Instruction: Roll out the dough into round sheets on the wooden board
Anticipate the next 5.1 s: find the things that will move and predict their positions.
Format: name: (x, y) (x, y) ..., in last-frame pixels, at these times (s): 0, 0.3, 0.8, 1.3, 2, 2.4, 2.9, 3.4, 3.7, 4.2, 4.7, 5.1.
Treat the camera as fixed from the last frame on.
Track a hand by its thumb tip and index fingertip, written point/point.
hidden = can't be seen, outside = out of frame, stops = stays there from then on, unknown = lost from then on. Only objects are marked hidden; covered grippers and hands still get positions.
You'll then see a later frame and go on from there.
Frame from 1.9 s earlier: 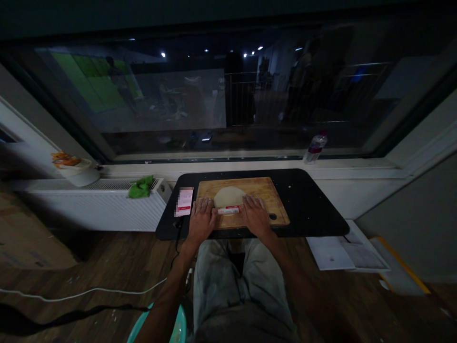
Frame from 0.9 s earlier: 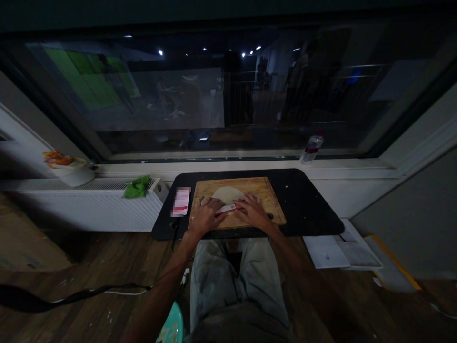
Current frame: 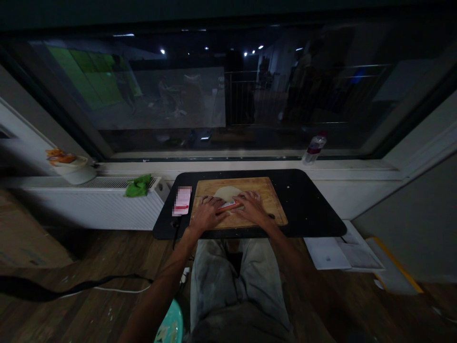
thin pink-and-white rolling pin: (228, 207) (229, 207) (228, 207) (228, 206) (226, 205) (227, 206) (226, 204) (246, 185) stops
left hand: (227, 212)/(226, 204) (228, 212)/(225, 203) (230, 212)/(226, 202) (224, 207)/(225, 202) (221, 211)/(222, 203) (223, 211)/(223, 204) (221, 205)/(219, 197) (238, 198)/(224, 189) (247, 200)/(231, 189) (240, 208)/(237, 192) (235, 209)/(236, 200) (235, 208)/(237, 201)
right hand: (231, 209)/(231, 198) (231, 210)/(231, 198) (230, 210)/(232, 197) (230, 208)/(231, 199) (226, 209)/(231, 197) (227, 208)/(232, 198) (233, 206)/(232, 198) (252, 189)/(252, 184) (253, 189)/(254, 184) (252, 190)/(253, 185) stops

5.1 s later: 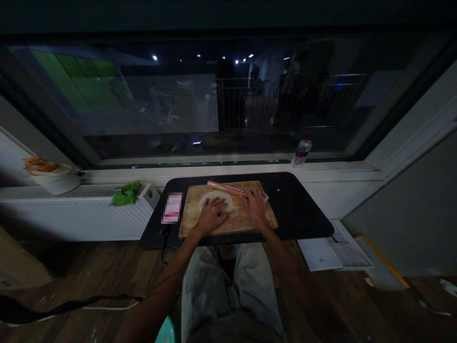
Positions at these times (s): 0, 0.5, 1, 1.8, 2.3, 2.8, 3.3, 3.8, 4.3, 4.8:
left hand: (226, 213)/(228, 205) (228, 209)/(228, 205) (229, 211)/(221, 193) (226, 210)/(222, 197) (228, 210)/(223, 197) (232, 207)/(225, 200) (235, 202)/(221, 194) (233, 207)/(225, 195) (236, 207)/(219, 194) (236, 217)/(234, 200)

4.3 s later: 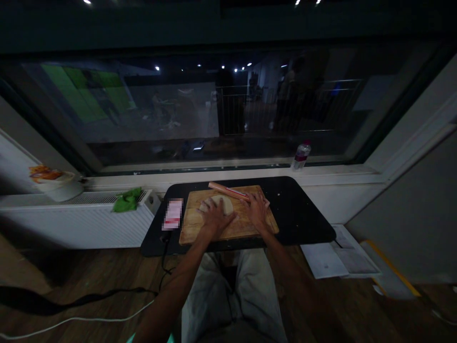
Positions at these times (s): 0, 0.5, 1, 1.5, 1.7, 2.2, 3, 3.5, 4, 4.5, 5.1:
left hand: (236, 212)/(220, 199) (236, 222)/(235, 206) (234, 224)/(235, 212) (235, 221)/(235, 212) (235, 220)/(235, 212) (236, 217)/(236, 212) (236, 215)/(235, 206) (238, 213)/(234, 204) (237, 211)/(234, 204) (238, 209)/(232, 202) (231, 218)/(228, 204)

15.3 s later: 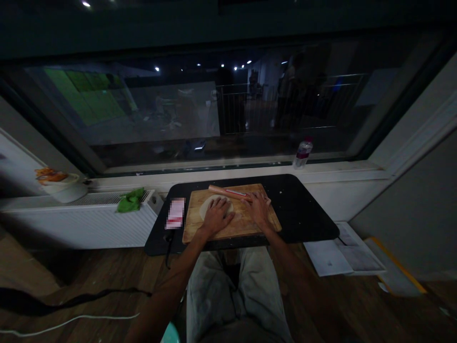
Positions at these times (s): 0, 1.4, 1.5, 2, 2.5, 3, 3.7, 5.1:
left hand: (233, 213)/(231, 204) (232, 206)/(231, 199) (231, 206)/(231, 199) (230, 205)/(229, 198) (231, 205)/(230, 198) (233, 205)/(231, 198) (231, 205)/(230, 197) (206, 206)/(206, 202)

